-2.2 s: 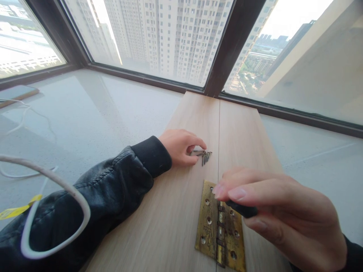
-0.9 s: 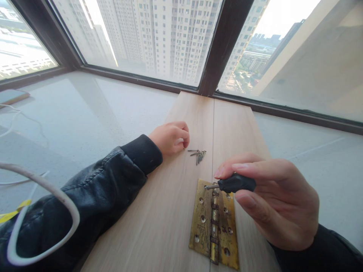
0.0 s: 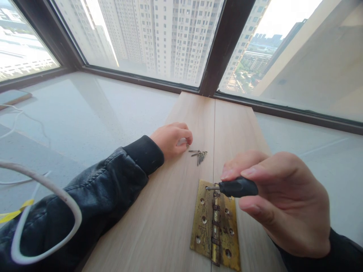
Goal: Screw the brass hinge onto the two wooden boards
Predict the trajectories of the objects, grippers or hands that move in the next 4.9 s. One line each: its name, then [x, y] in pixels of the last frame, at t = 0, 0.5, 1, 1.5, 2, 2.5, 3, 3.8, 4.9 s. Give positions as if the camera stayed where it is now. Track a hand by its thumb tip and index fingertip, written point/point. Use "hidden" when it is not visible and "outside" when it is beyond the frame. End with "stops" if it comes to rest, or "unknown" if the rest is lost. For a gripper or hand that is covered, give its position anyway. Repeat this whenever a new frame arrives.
black-handled screwdriver: [233, 188] [231, 190] [231, 185] [227, 187] [227, 188] [226, 194] [224, 201] [233, 185] [236, 188]
left hand: [185, 144]/[189, 147] [184, 143]/[192, 145] [188, 153]/[197, 142] [191, 153]/[201, 147] [191, 154]/[201, 147] [192, 154]/[201, 148] [194, 149]/[200, 149] [195, 164]/[206, 153] [203, 174]/[204, 151]
right hand: [237, 202]/[249, 184] [241, 198]/[238, 183] [233, 194]/[240, 173] [234, 197]/[226, 176] [231, 199]/[233, 178] [226, 210]/[236, 197] [230, 215]/[220, 192] [231, 196]/[245, 173] [243, 195]/[239, 175]

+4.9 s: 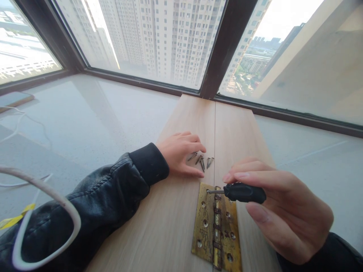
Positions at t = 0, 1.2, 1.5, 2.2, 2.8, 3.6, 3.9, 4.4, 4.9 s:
left hand: [204, 176]/[204, 154] [196, 160]/[191, 160] [197, 165]/[194, 163] [197, 172]/[195, 174] [184, 162]/[202, 173] [183, 163]/[198, 171] [184, 163]/[198, 167] [196, 166]/[201, 165] [198, 161]/[202, 162]
right hand: [244, 200]/[240, 180] [246, 198]/[244, 178] [246, 195]/[244, 174] [244, 196]/[243, 177] [244, 194]/[244, 176] [246, 197]/[246, 180] [245, 195]/[245, 178] [240, 191]/[243, 171] [231, 205]/[240, 185]

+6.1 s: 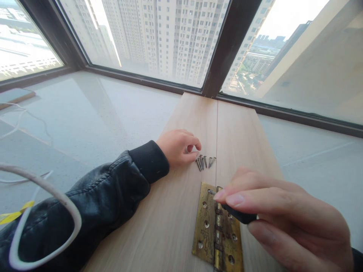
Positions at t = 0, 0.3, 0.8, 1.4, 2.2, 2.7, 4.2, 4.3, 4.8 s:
black-handled screwdriver: [236, 212] [236, 203] [237, 200] [238, 194] [237, 199] [245, 188] [251, 182] stops
metal screw: [199, 165] [199, 165] [199, 165] [198, 165] [189, 164] [189, 160] hidden hidden hidden
metal screw: [201, 164] [201, 164] [201, 164] [201, 164] [194, 171] [194, 170] [212, 207] [212, 207] [216, 210]
left hand: [195, 153]/[199, 153] [195, 152]/[199, 152] [195, 152]/[197, 153] [194, 161]/[199, 162] [187, 167]/[193, 169] [188, 166]/[190, 168] [213, 208]/[210, 204] [214, 211]/[209, 205] [217, 213]/[212, 207]
right hand: [244, 218]/[231, 204] [235, 220]/[241, 203] [249, 206]/[236, 191] [238, 204]/[247, 189] [232, 209]/[232, 190] [225, 192]/[254, 189] [245, 172]/[251, 166] stops

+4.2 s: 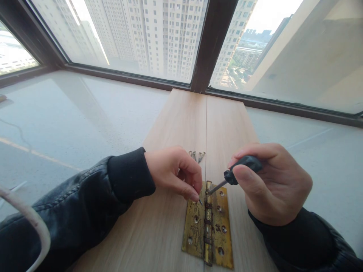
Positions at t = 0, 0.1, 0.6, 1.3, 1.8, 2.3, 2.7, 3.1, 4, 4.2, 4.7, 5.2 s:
black-handled screwdriver: [235, 174] [235, 174] [234, 174] [234, 172] [235, 175] [223, 174] [222, 177] [219, 181] [218, 198] [217, 196] [215, 207] [209, 204]
metal screw: hidden hidden hidden hidden [194, 194] [194, 194] [192, 199] [190, 199] stops
metal screw: [200, 202] [200, 202] [204, 205] [206, 208] [207, 187] [197, 145] stops
left hand: [200, 203]/[198, 200] [202, 206]/[198, 200] [205, 208]/[200, 202] [211, 217]/[199, 203] [212, 193]/[200, 182] [200, 145]/[192, 141] [200, 143]/[193, 142] [197, 142]/[195, 141] stops
right hand: [229, 164]/[235, 158] [228, 164]/[234, 158] [227, 163]/[233, 157] [228, 164]/[234, 155] [230, 172]/[237, 157] [228, 175]/[221, 152] [229, 178]/[221, 154] [225, 188]/[232, 158] [220, 217]/[228, 191] [240, 207]/[222, 190] [223, 226]/[220, 197] [191, 243]/[203, 187]

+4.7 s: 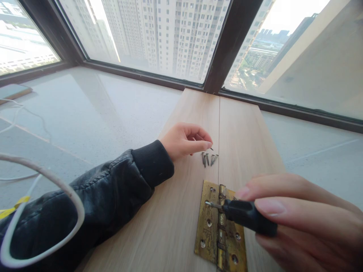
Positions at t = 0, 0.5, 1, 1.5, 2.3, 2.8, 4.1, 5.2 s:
black-handled screwdriver: [241, 213] [243, 210] [243, 206] [242, 206] [242, 219] [242, 206] [242, 222] [240, 213]
right hand: [248, 234]/[249, 203] [219, 248]/[239, 191] [275, 220]/[240, 186] [282, 225]/[241, 193] [285, 239]/[254, 214] [272, 229]/[258, 201] [253, 269]/[245, 207] [275, 240]/[238, 193]

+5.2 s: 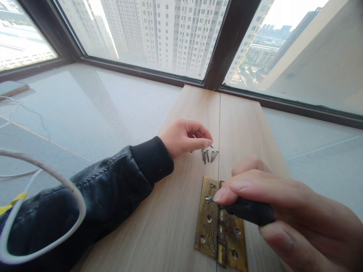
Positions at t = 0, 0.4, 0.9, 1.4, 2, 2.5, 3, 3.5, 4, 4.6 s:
black-handled screwdriver: [242, 209] [244, 205] [242, 200] [237, 202] [239, 197] [243, 201] [241, 202] [238, 204] [237, 200] [240, 205]

